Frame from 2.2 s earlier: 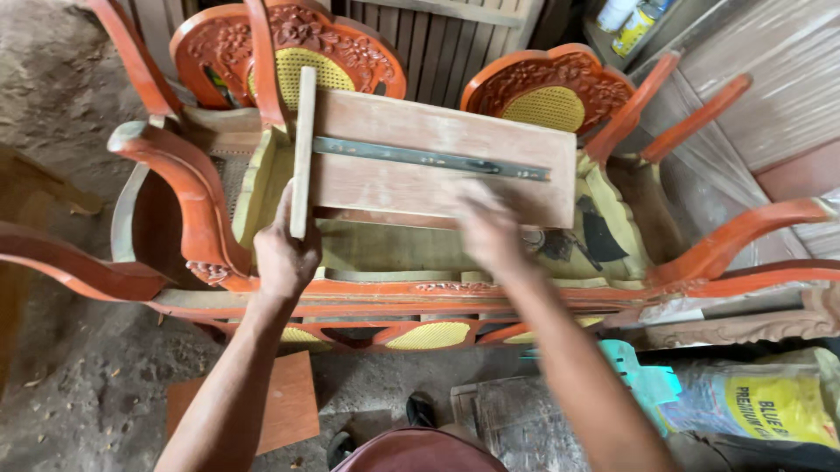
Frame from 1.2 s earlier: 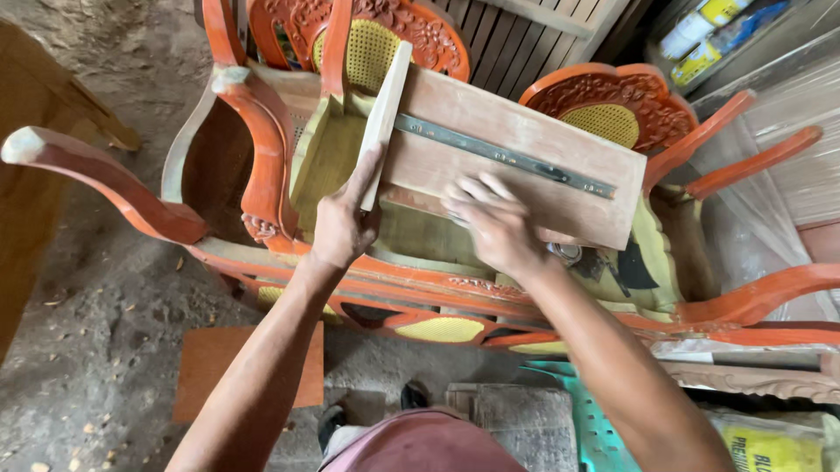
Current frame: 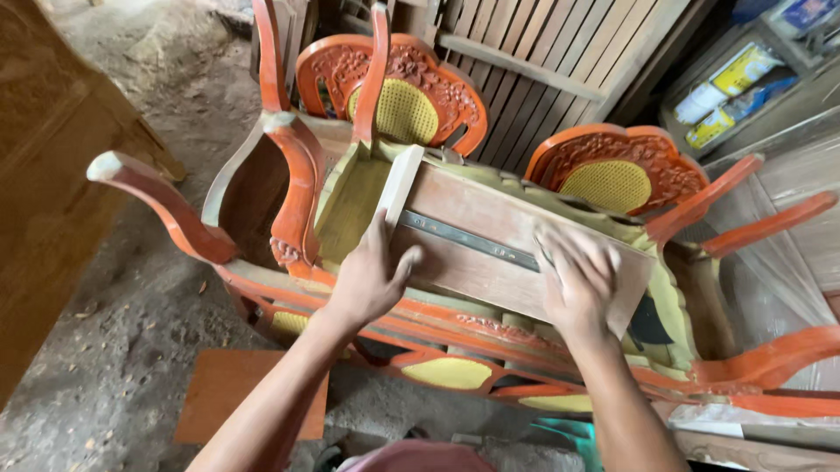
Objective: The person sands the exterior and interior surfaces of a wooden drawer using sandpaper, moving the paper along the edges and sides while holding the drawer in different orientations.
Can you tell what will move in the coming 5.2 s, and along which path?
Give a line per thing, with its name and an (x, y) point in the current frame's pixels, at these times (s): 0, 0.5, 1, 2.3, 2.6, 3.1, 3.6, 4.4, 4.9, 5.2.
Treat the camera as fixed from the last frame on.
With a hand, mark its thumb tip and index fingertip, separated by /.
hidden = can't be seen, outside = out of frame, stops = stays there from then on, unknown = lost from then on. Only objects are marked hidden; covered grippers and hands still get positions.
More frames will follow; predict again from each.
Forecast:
wooden drawer with metal slides: (509, 246) (522, 250) (526, 269) (478, 275) (473, 249) (518, 251) (504, 214) (494, 225) (496, 226) (476, 248)
folded gray sandpaper: (564, 246) (488, 187) (439, 177) (405, 193) (439, 216) (411, 181) (405, 230) (427, 141) (472, 226) (568, 272)
left hand: (401, 252)/(378, 216) (406, 230)/(390, 232) (399, 265)/(384, 258) (371, 305)/(356, 282) (379, 289)/(351, 256) (403, 244)/(386, 216) (409, 242)/(393, 209) (407, 242)/(391, 211) (404, 267)/(375, 228) (382, 334)/(356, 286)
right hand: (530, 252)/(527, 239) (465, 214)/(454, 203) (446, 167)/(445, 178) (404, 190)/(405, 205) (449, 229)/(441, 218) (424, 189)/(410, 180) (424, 194)/(407, 195) (424, 143)/(418, 141) (495, 226)/(482, 227) (577, 260)/(580, 257)

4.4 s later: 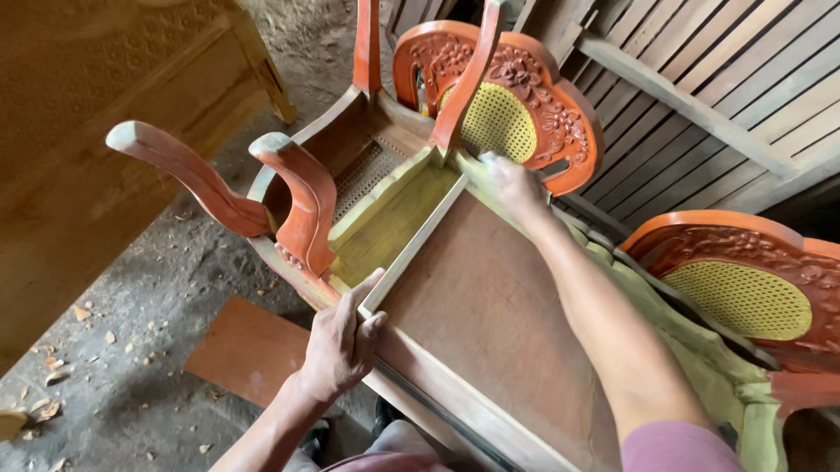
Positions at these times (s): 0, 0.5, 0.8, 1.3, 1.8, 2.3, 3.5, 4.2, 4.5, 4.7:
wooden drawer with metal slides: (496, 328) (495, 333) (477, 331) (478, 366) (554, 283) (560, 249) (533, 234) (565, 275) stops
folded gray sandpaper: (490, 164) (455, 327) (552, 454) (503, 464) outside (554, 367) (630, 327) (701, 340) (683, 332) (674, 317)
left hand: (379, 306)/(373, 264) (364, 334)/(350, 275) (335, 377)/(330, 314) (330, 357)/(336, 319) (429, 235)/(422, 228) (447, 192)/(452, 182) (396, 228)/(364, 193) (473, 129)/(470, 132) (519, 157)/(522, 131) (460, 234)/(452, 219)
right hand: (484, 165)/(481, 159) (481, 344)/(468, 333) (571, 449)/(578, 445) (500, 452)/(496, 429) outside/(629, 471) (555, 382)/(558, 360) (605, 312)/(617, 315) (680, 333)/(676, 358) (667, 326)/(664, 344) (658, 316)/(657, 334)

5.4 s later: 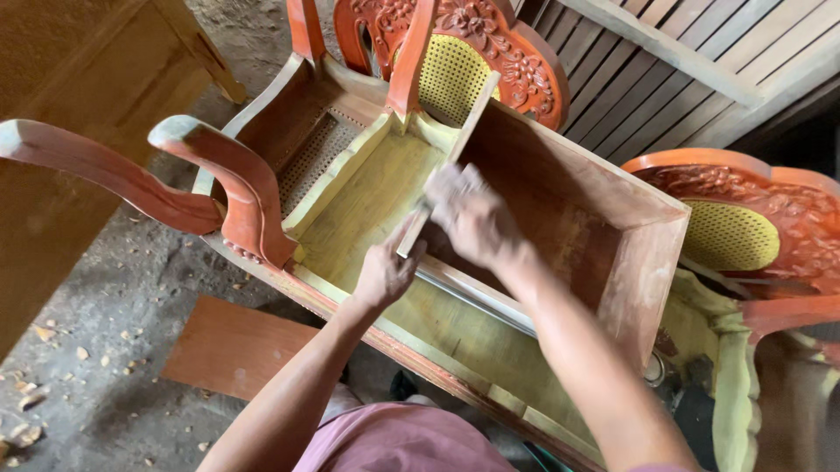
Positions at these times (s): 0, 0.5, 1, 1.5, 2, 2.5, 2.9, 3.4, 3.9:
wooden drawer with metal slides: (545, 229) (541, 218) (562, 286) (566, 281) (569, 265) (566, 253) (569, 254) (541, 237) (545, 245)
folded gray sandpaper: (440, 190) (490, 253) (483, 288) (481, 286) (514, 307) (506, 306) (542, 337) (669, 391) (569, 350)
left hand: (421, 245)/(416, 211) (424, 257)/(417, 204) (449, 250)/(443, 208) (441, 251)/(437, 220) (442, 246)/(443, 219) (445, 239)/(446, 207) (464, 279)/(468, 236) (536, 336)/(514, 314) (538, 343)/(515, 313)
right hand: (433, 208)/(427, 185) (486, 279)/(485, 251) (461, 303)/(474, 284) (457, 302)/(470, 278) (487, 323)/(502, 298) (486, 322)/(483, 305) (526, 355)/(539, 334) (632, 378)/(657, 363) (571, 369)/(598, 351)

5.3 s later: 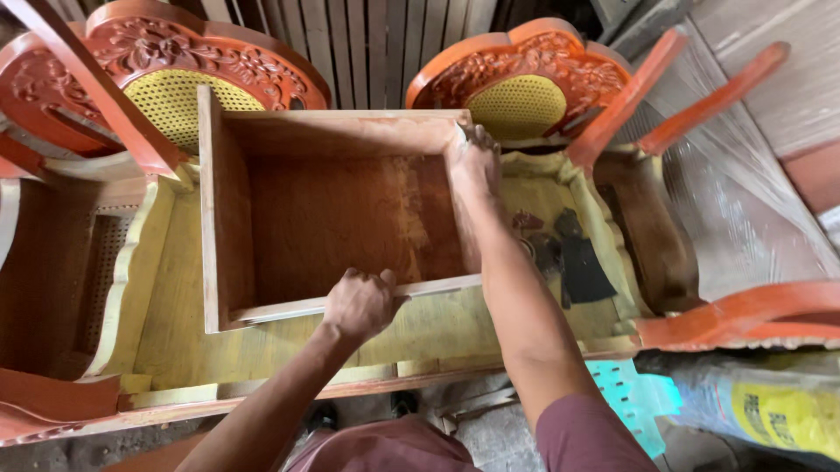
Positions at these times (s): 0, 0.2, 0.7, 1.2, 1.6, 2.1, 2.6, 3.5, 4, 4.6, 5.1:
wooden drawer with metal slides: (344, 212) (343, 204) (357, 204) (359, 205) (352, 203) (343, 203) (339, 207) (330, 200) (334, 202) (331, 230) (298, 226)
folded gray sandpaper: (469, 134) (479, 179) (388, 117) (403, 141) (312, 134) (269, 120) (292, 124) (398, 118) (298, 111) (194, 130) (287, 315)
left hand: (408, 297)/(381, 294) (410, 292)/(382, 289) (418, 300)/(389, 294) (416, 291)/(396, 258) (334, 261)/(303, 218) (329, 261)/(295, 224) (329, 262)/(287, 224) (323, 259)/(286, 221) (309, 261)/(286, 224) (242, 301)/(231, 294) (207, 398)/(168, 344)
right hand: (460, 149)/(466, 129) (472, 183)/(471, 163) (389, 122)/(389, 118) (399, 149)/(392, 132) (311, 155)/(310, 131) (275, 143)/(276, 130) (288, 149)/(287, 143) (366, 134)/(367, 117) (285, 128)/(278, 109) (194, 163)/(179, 154) (292, 307)/(297, 279)

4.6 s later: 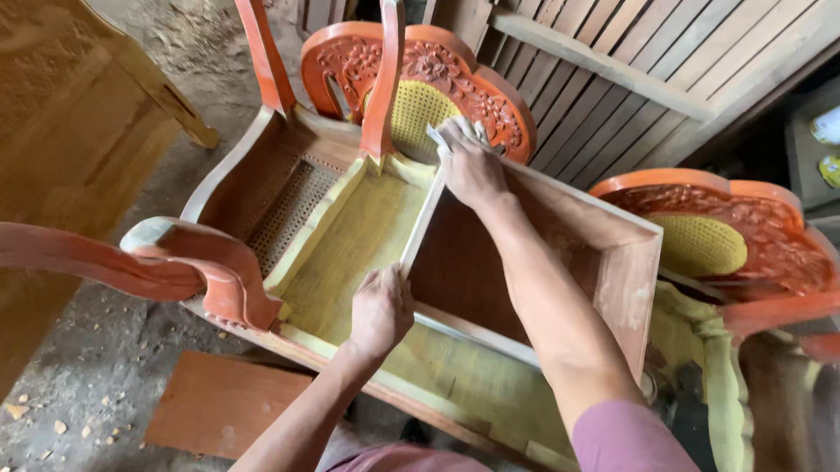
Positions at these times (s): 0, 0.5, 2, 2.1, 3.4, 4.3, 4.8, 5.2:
wooden drawer with metal slides: (528, 269) (502, 251) (531, 265) (533, 265) (532, 260) stops
folded gray sandpaper: (454, 135) (450, 315) (384, 232) hidden hidden hidden hidden hidden
left hand: (405, 279)/(401, 270) (382, 351)/(368, 290) (406, 270)/(412, 238) (394, 295)/(403, 255) (435, 197)/(440, 165) (443, 177)/(447, 153) (459, 142)/(463, 118) (439, 205)/(447, 175)
right hand: (440, 159)/(431, 146) (460, 312)/(470, 290) (417, 315)/(423, 308) (423, 313)/(425, 313) (416, 309)/(419, 302) (421, 310)/(427, 307) (422, 316)/(423, 307) (428, 312)/(420, 310)

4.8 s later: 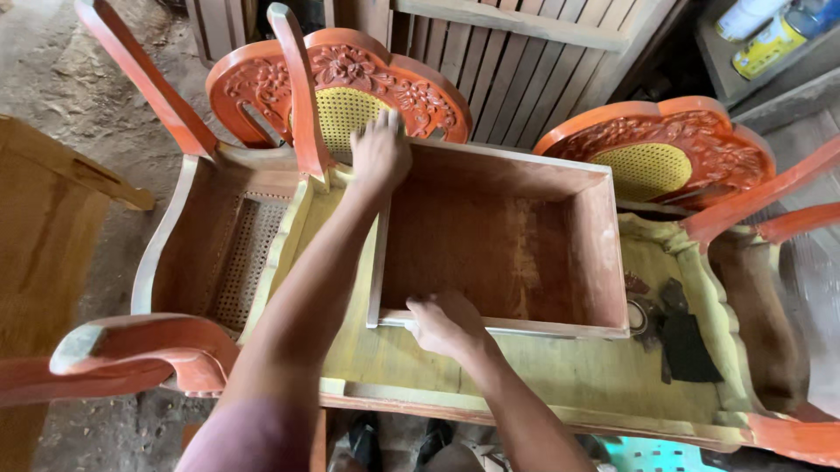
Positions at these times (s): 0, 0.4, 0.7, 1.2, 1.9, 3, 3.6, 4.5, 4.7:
folded gray sandpaper: hidden hidden hidden (394, 408) (413, 315) (395, 413) (407, 333) (409, 326) (382, 304)
left hand: (397, 143)/(394, 119) (397, 210)/(395, 180) (388, 289)/(381, 252) (384, 410)/(391, 405) (344, 319)/(352, 296) (390, 432)/(397, 412) (375, 309)/(367, 303) (388, 341)/(377, 315) (387, 338)/(357, 286)
right hand: (414, 322)/(413, 313) (417, 317)/(410, 317) (429, 315)/(424, 314) (411, 403)/(396, 369) (424, 317)/(414, 305) (388, 417)/(393, 407) (407, 327)/(411, 328) (402, 323)/(410, 314) (365, 294)/(387, 293)

